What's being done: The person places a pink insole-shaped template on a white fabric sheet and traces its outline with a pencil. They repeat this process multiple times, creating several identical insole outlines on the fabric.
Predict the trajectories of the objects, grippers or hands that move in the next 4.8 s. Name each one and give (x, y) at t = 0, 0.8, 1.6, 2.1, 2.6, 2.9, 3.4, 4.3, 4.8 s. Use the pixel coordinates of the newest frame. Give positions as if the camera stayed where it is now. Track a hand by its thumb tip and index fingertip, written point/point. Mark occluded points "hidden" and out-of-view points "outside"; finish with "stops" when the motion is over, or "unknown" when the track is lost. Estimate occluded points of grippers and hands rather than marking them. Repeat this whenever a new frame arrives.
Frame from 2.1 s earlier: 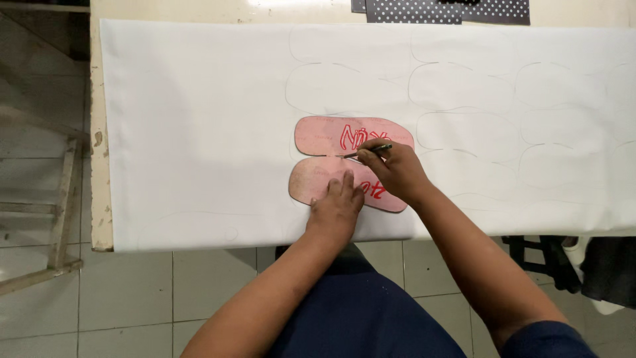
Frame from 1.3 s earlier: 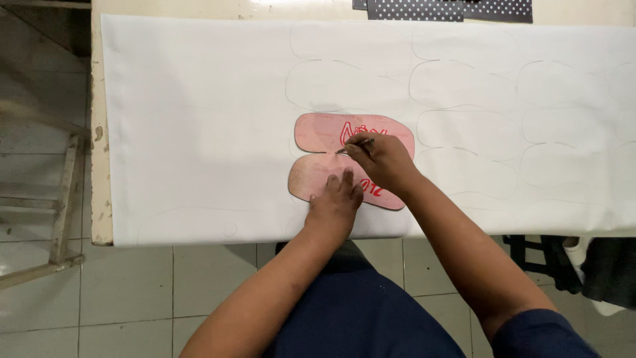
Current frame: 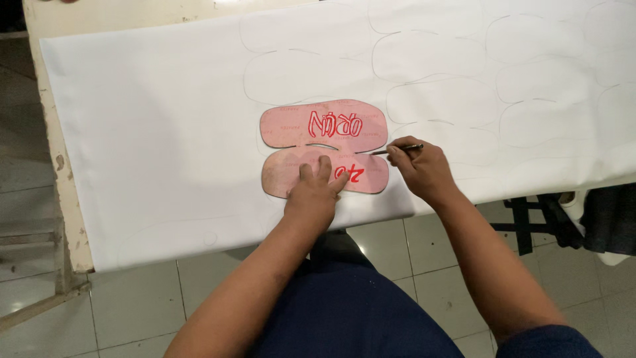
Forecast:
pink double-insole template: (324, 148) (320, 151) (323, 147) (326, 145) (323, 149) (322, 157) (279, 188) (198, 166) (196, 160)
dark green pencil: (397, 149) (399, 201) (319, 199) (301, 210) (398, 193) (422, 185) (371, 216) (422, 182) (413, 141)
left hand: (336, 199)/(347, 174) (338, 188)/(340, 177) (330, 146)/(326, 159) (327, 140)/(327, 158) (328, 168)/(328, 166) (319, 186)/(305, 176) (232, 211)/(227, 208) (166, 197)/(148, 204) (166, 192)/(150, 199)
right hand: (390, 150)/(389, 150) (389, 201)/(391, 197) (314, 204)/(317, 198) (292, 211)/(288, 203) (391, 192)/(394, 187) (411, 184)/(403, 185) (365, 222)/(358, 209) (425, 164)/(399, 180) (407, 133)/(391, 134)

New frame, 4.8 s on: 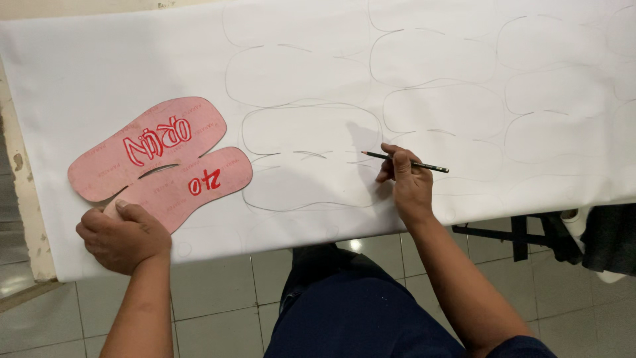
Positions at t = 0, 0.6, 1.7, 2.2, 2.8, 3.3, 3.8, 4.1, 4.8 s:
dark green pencil: (404, 161) (396, 172) (410, 160) (409, 147) (399, 118) (387, 120) (392, 122) (386, 116) (366, 109)
right hand: (397, 153)/(380, 151) (381, 164)/(373, 160) (399, 151)/(393, 144) (397, 137)/(391, 131) (387, 114)/(383, 103) (375, 115)/(371, 108) (377, 116)/(372, 112) (370, 110)/(366, 107) (349, 105)/(344, 104)

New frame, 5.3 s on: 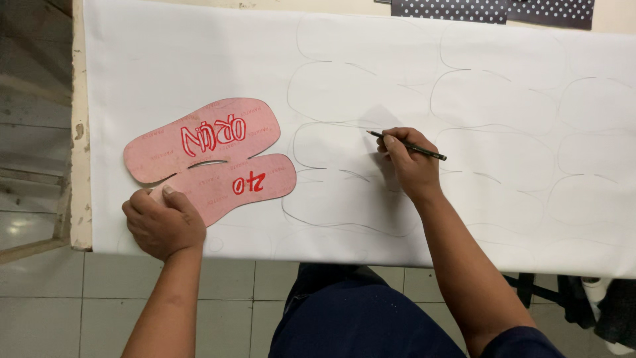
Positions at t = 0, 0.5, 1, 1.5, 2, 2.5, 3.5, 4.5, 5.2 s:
pink double-insole template: (210, 164) (209, 164) (210, 164) (210, 164) (209, 164) (209, 164) (186, 153) (185, 158) (185, 160)
dark green pencil: (406, 144) (388, 137) (383, 136) (361, 131) (342, 140) (338, 139) (320, 151) (325, 182) (337, 198)
left hand: (169, 190)/(149, 194) (168, 190)/(149, 195) (168, 190)/(149, 193) (168, 190)/(148, 193) (169, 190)/(148, 192) (168, 191)/(147, 192) (154, 191)/(137, 198) (153, 196)/(134, 204) (154, 197)/(135, 206)
right hand: (388, 138)/(383, 134) (371, 132)/(367, 127) (366, 131)/(362, 127) (342, 128)/(340, 122) (326, 139)/(322, 131) (321, 137)/(317, 132) (304, 152)/(300, 150) (307, 183)/(303, 179) (320, 196)/(316, 192)

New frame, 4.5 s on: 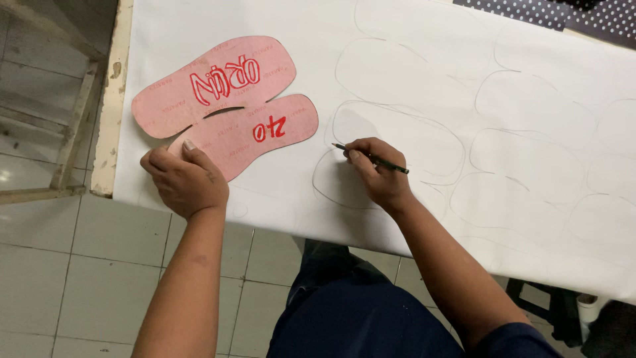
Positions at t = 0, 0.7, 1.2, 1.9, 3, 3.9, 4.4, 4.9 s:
dark green pencil: (371, 157) (378, 176) (412, 192) (371, 190) (422, 202) (434, 198) (478, 216) (460, 211)
right hand: (352, 155)/(347, 151) (362, 171)/(357, 167) (399, 185)/(393, 174) (360, 187)/(356, 177) (409, 196)/(407, 185) (420, 190)/(418, 183) (467, 202)/(467, 194) (449, 202)/(446, 194)

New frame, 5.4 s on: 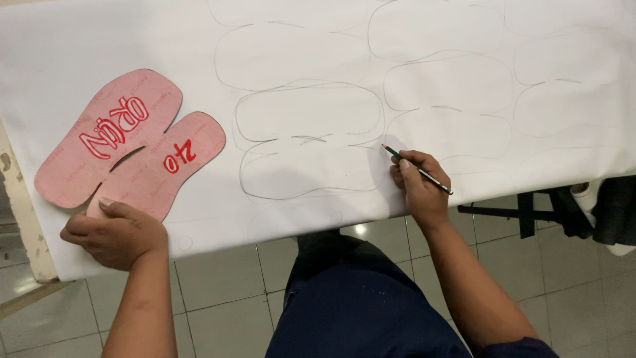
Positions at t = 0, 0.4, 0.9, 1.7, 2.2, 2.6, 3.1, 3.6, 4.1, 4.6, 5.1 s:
dark green pencil: (416, 169) (413, 170) (426, 185) (424, 197) (418, 204) (409, 207) (392, 210) (379, 209) (363, 208) (337, 205) (328, 203)
right hand: (404, 163)/(401, 154) (400, 166)/(396, 159) (411, 177)/(408, 171) (410, 191)/(406, 187) (399, 198)/(396, 195) (391, 202)/(387, 199) (374, 207)/(370, 204) (362, 209)/(358, 205) (347, 206)/(343, 203) (319, 208)/(316, 203) (310, 205)/(308, 203)

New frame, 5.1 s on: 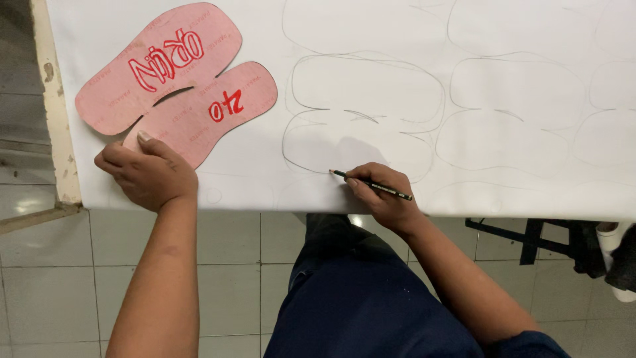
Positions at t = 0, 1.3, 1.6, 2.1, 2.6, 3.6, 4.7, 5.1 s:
pink double-insole template: (176, 95) (175, 95) (175, 94) (176, 94) (175, 94) (172, 97) (111, 94) (78, 72)
dark green pencil: (371, 184) (334, 181) (327, 181) (324, 170) (322, 150) (447, 181) (324, 175) (364, 173)
left hand: (142, 138)/(126, 145) (143, 137)/(126, 145) (143, 137)/(126, 145) (144, 137)/(124, 145) (144, 136)/(124, 144) (136, 135)/(113, 145) (54, 135)/(69, 137) (33, 128)/(43, 120)
right hand: (352, 182)/(349, 180) (315, 183)/(313, 178) (309, 181)/(306, 175) (307, 168)/(304, 163) (305, 149)/(302, 143) (431, 171)/(415, 176) (304, 162)/(295, 159) (346, 174)/(355, 170)

